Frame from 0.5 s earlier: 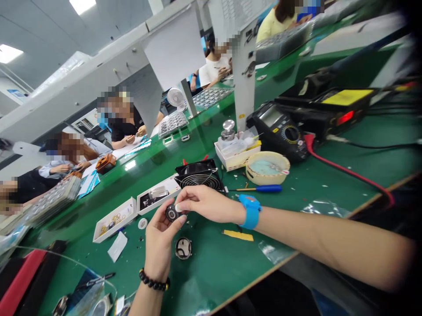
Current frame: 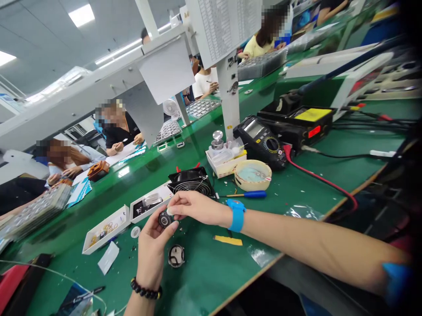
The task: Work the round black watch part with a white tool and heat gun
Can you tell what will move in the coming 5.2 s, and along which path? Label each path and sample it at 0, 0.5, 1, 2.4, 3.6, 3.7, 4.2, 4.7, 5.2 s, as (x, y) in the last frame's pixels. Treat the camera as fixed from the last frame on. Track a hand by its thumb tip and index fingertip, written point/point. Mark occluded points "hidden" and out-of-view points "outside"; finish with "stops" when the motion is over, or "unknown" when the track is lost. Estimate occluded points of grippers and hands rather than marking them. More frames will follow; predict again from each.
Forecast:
round black watch part: (165, 219) (162, 218) (160, 220) (162, 221) (159, 219) (160, 219) (150, 216) (161, 224) (166, 226)
small round white tool: (170, 212) (163, 209) (159, 217) (161, 216) (162, 212) (162, 209) (176, 222) hidden hidden
left hand: (176, 220)/(166, 204) (170, 222)/(161, 201) (167, 222)/(162, 203) (170, 223)/(163, 203) (169, 224)/(159, 203) (170, 224)/(160, 204) (162, 217)/(150, 202) (168, 223)/(165, 210) (170, 226)/(170, 209)
right hand: (169, 212)/(170, 211) (166, 211)/(163, 208) (164, 216)/(159, 217) (166, 215)/(162, 216) (169, 213)/(165, 215) (168, 210)/(165, 211) (175, 217)/(176, 222) (171, 219)/(166, 217) (173, 217)/(170, 218)

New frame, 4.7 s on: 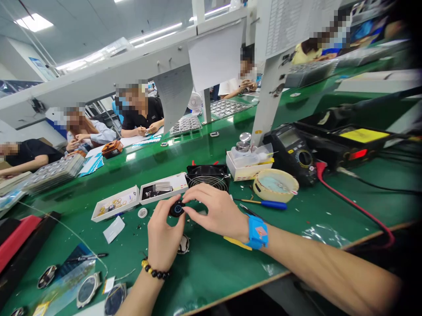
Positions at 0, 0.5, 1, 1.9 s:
left hand: (182, 210)/(182, 197) (184, 213)/(187, 197) (184, 213)/(186, 197) (181, 215)/(187, 211)
right hand: (188, 207)/(184, 203) (189, 206)/(187, 205) (190, 204)/(185, 204) (185, 213)/(178, 215)

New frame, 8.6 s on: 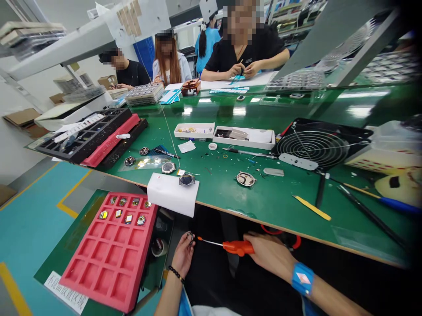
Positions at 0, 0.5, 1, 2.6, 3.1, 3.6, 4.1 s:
round black watch part: (191, 237) (190, 239) (189, 236) (188, 239) (189, 241) (190, 241) (172, 248)
left hand: (191, 237)/(190, 232) (195, 237)/(191, 235) (187, 237)/(189, 233) (187, 240)/(189, 236) (188, 242)/(190, 238) (188, 242)/(191, 239) (174, 244)/(177, 241)

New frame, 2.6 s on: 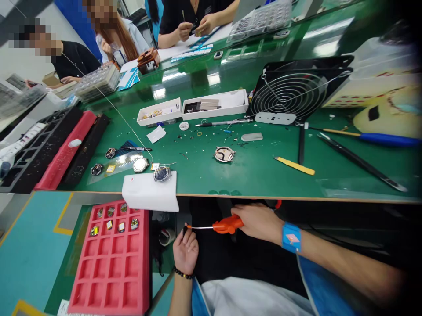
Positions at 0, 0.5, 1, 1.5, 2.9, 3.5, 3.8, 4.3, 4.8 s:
round black watch part: (185, 229) (186, 231) (186, 231) (168, 247) (167, 270) (162, 256) (156, 255) (157, 256) (160, 254)
orange air gun with thin nozzle: (228, 226) (228, 226) hidden hidden (236, 213) stops
left hand: (184, 231)/(185, 226) (186, 232)/(186, 228) (185, 232)/(187, 229) (169, 242)/(171, 238) (163, 265)/(167, 267) (161, 251)/(165, 250) (159, 247)/(159, 249) (160, 249)/(160, 250) (162, 243)/(165, 248)

